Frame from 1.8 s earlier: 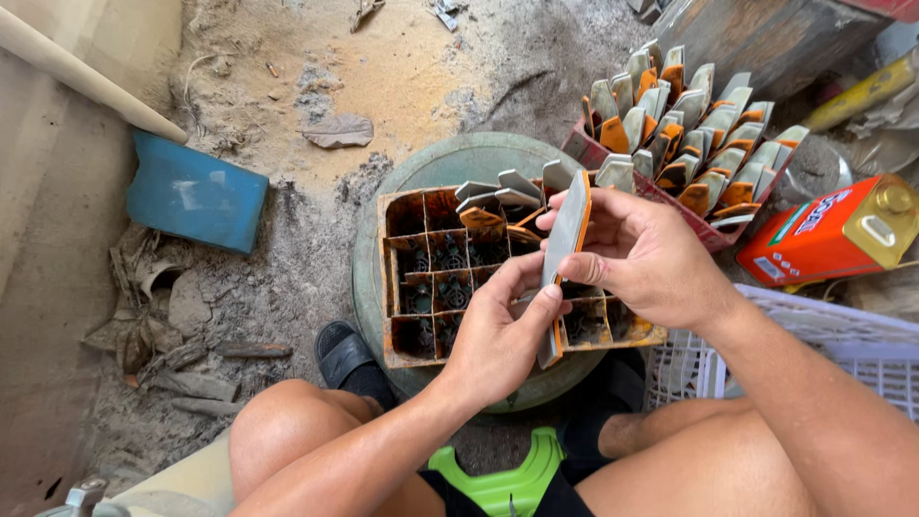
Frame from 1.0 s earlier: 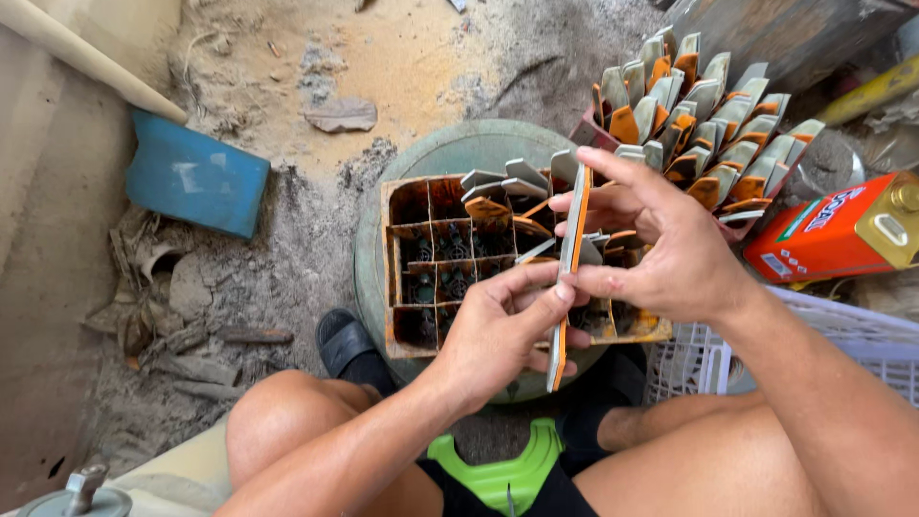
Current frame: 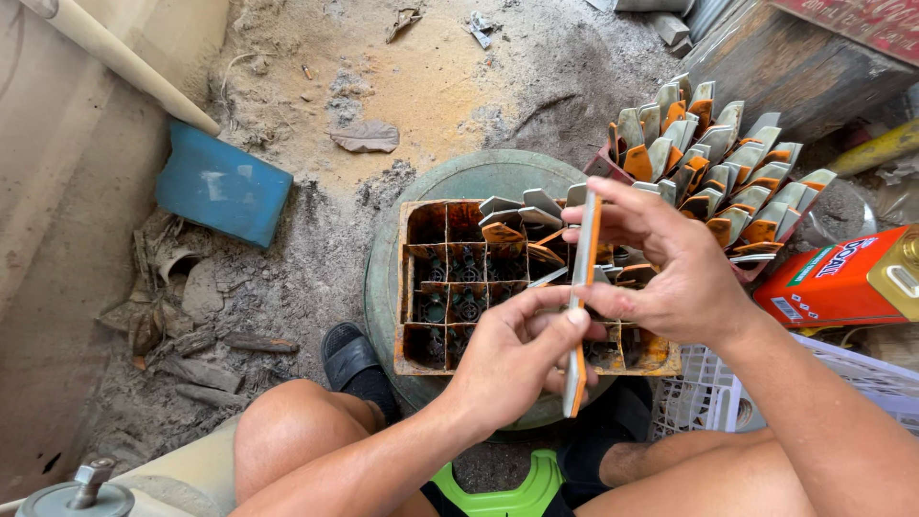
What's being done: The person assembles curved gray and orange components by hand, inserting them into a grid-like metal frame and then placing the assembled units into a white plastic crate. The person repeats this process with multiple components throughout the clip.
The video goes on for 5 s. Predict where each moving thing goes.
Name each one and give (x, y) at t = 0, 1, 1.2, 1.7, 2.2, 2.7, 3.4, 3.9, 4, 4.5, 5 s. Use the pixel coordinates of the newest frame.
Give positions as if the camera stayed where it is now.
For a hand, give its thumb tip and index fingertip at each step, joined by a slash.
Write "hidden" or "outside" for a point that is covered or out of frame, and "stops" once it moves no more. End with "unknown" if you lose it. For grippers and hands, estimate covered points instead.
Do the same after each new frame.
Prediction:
gray and orange layered curved piece: (582, 294) (574, 286) (585, 283) (607, 310) (587, 316) (450, 234) (471, 227) (493, 232) (493, 231) (523, 252) (555, 267)
gray curved plate: hidden hidden hidden hidden hidden (596, 280) (603, 286) (596, 273) (589, 271) (678, 266) (613, 271)
left hand: (574, 314)/(587, 301) (571, 339)/(583, 322) (554, 311)/(569, 316) (578, 307)/(593, 369) (564, 306)/(587, 358) (445, 249)/(494, 272) (448, 237)/(492, 254) (492, 255)/(518, 258) (493, 254)/(520, 258) (528, 271)/(547, 272) (554, 289)/(558, 272)
right hand: (584, 300)/(591, 185) (578, 274)/(554, 243) (598, 269)/(569, 232) (655, 156)/(627, 249) (632, 176)/(597, 251) (604, 275)/(606, 254) (598, 288)/(622, 296) (590, 269)/(598, 255) (582, 271)/(586, 255) (644, 232)/(657, 176) (623, 241)/(618, 187)

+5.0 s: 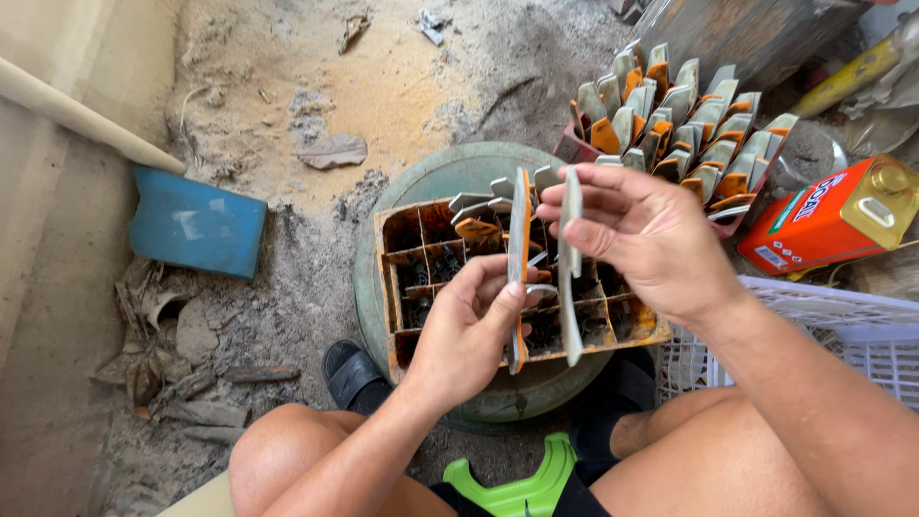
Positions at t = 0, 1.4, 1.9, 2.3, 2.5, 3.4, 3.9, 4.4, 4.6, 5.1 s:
gray and orange layered curved piece: (518, 261) (534, 271) (534, 274) (534, 276) (535, 276) (546, 294) (553, 283) (555, 278) (563, 277) (570, 281)
gray curved plate: (570, 258) (546, 271) (544, 274) (544, 276) (545, 276) (553, 294) (560, 283) (564, 279) (573, 278) (577, 282)
left hand: (519, 285)/(523, 266) (535, 287)/(538, 270) (538, 294)/(541, 281) (539, 291)/(540, 283) (539, 293)/(542, 283) (551, 301)/(557, 300) (563, 316)/(577, 310) (560, 304)/(567, 296) (512, 263)/(568, 306) (548, 269)/(577, 320)
right hand: (573, 228)/(564, 175) (545, 243)/(540, 185) (543, 245)/(538, 184) (543, 243)/(541, 186) (545, 241)/(543, 184) (548, 299)/(533, 183) (559, 301)/(542, 169) (557, 237)/(534, 223) (571, 231)/(541, 215) (578, 130)/(573, 219)

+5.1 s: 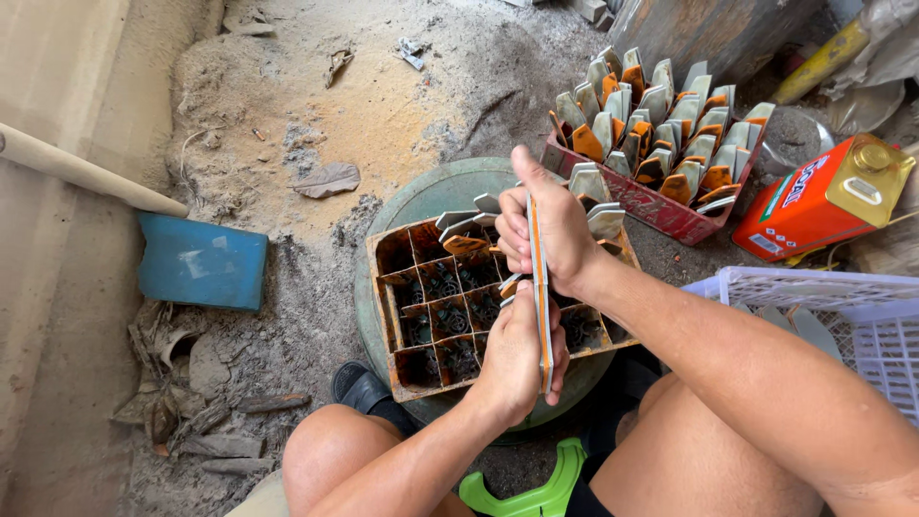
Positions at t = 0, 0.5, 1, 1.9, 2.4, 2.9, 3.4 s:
gray and orange layered curved piece: (540, 287) (535, 288) (527, 278) (517, 286) (428, 270) (472, 270) (647, 222)
gray curved plate: (547, 287) (542, 288) (535, 278) (525, 285) (435, 262) (479, 269) (647, 222)
left hand: (520, 278)/(553, 324) (501, 266)/(538, 319) (498, 258)/(522, 319) (488, 267)/(518, 329) (456, 263)/(471, 310) (458, 266)/(489, 311) (539, 366)/(540, 378)
right hand: (527, 147)/(535, 229) (540, 132)/(526, 224) (529, 129)/(532, 211) (508, 118)/(519, 219) (524, 171)/(486, 211) (518, 161)/(473, 195) (677, 254)/(674, 217)

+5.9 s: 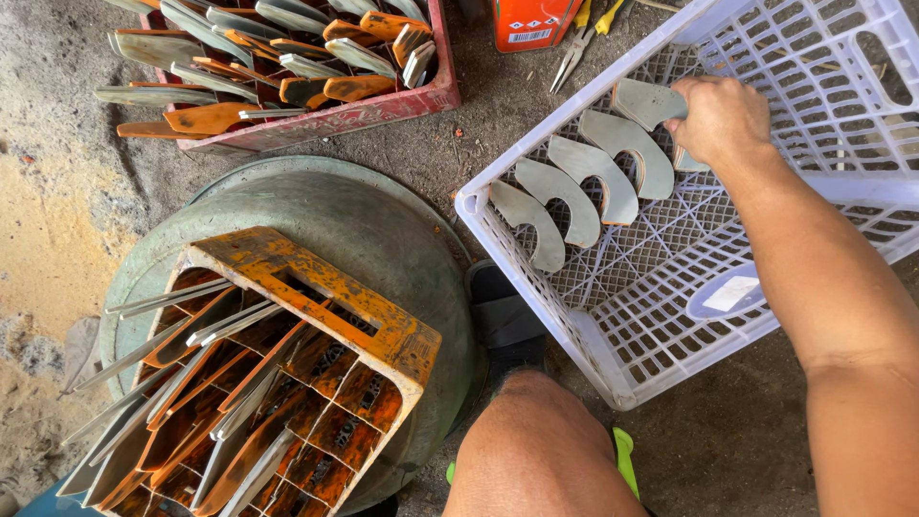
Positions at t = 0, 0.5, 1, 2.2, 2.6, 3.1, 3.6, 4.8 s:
gray curved plate: hidden hidden hidden outside outside outside (264, 513) outside
right hand: (667, 128)/(676, 93) (670, 130)/(680, 92) (662, 128)/(674, 81) outside outside (274, 513)/(261, 498) (277, 505)/(261, 491) outside

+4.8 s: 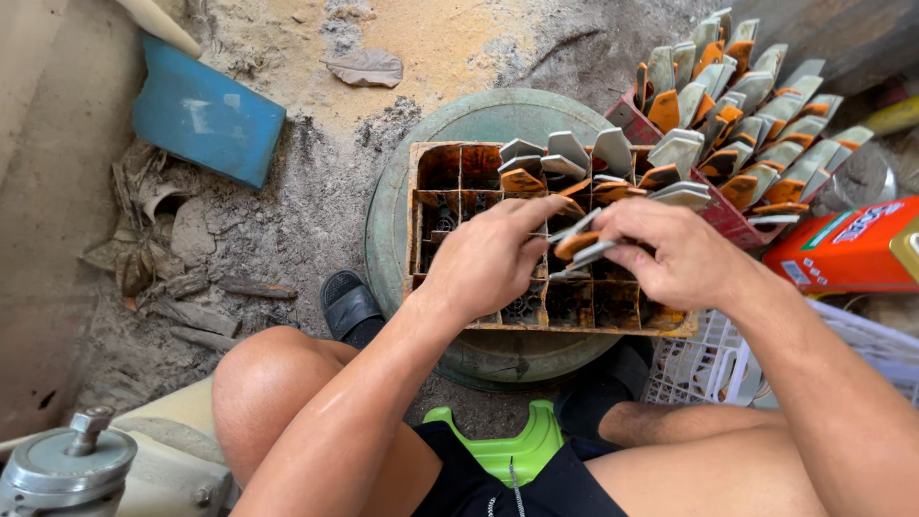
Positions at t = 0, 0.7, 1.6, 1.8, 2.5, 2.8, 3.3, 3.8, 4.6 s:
gray curved plate: (592, 253) (633, 277) (754, 252) (756, 253) (768, 253) (768, 252) (767, 252) (716, 270) (640, 228)
orange curved plate: (574, 244) (613, 268) (712, 211) (713, 208) (721, 209) (718, 209) (717, 209) (682, 235) (552, 191)
gray curved plate: (574, 225) (591, 252) (588, 225) (596, 219) (629, 224) (629, 224) (629, 224) hidden hidden
left hand: (541, 249)/(560, 198) (562, 270)/(559, 246) (561, 240)/(557, 217) (551, 228)/(572, 202) (527, 289)/(570, 265) (538, 273)/(577, 236) (537, 262)/(565, 219) (595, 228)/(568, 209) (565, 224)/(553, 199)
right hand: (612, 255)/(609, 244) (663, 280)/(651, 263) (767, 242)/(756, 227) (771, 241)/(760, 226) (783, 242)/(775, 224) (780, 241)/(775, 223) (776, 240)/(774, 221) (742, 247)/(717, 237) (656, 226)/(641, 154)

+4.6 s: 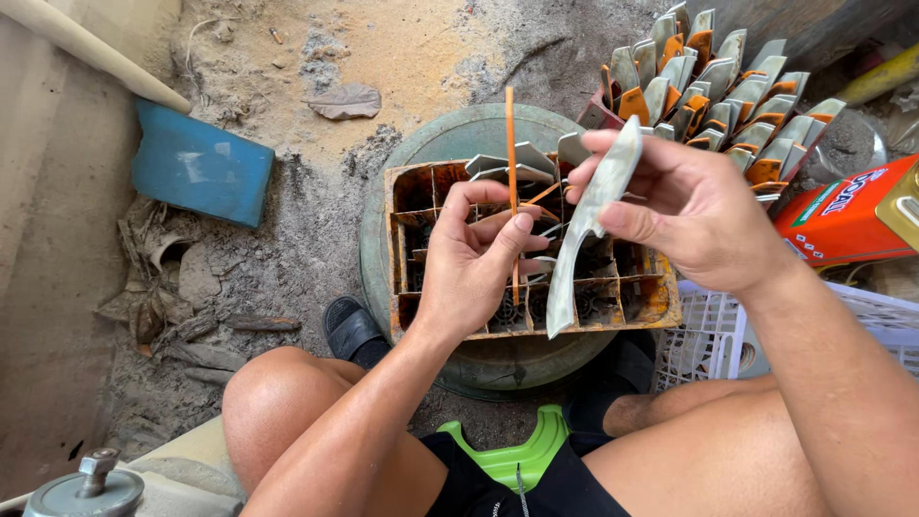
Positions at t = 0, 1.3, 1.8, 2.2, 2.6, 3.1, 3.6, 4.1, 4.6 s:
gray curved plate: (592, 218) (582, 229) (582, 232) (575, 232) (595, 233) (603, 239) (608, 238) (611, 256) (618, 257)
orange curved plate: (513, 194) (574, 214) (575, 222) (567, 222) (587, 228) (595, 234) (601, 233) (601, 249) (609, 249)
left hand: (528, 223)/(515, 201) (570, 258)/(563, 205) (571, 265)/(566, 209) (568, 269)/(558, 210) (579, 275)/(578, 269) (589, 286)/(598, 282) (596, 286)/(603, 286) (563, 258)/(591, 314) (575, 249)/(601, 309)
right hand: (605, 214)/(588, 149) (585, 212)/(575, 159) (569, 234)/(576, 117) (563, 238)/(571, 115) (581, 201)/(566, 172) (585, 207)/(576, 184) (589, 201)/(579, 176) (664, 105)/(606, 179) (666, 76)/(634, 185)

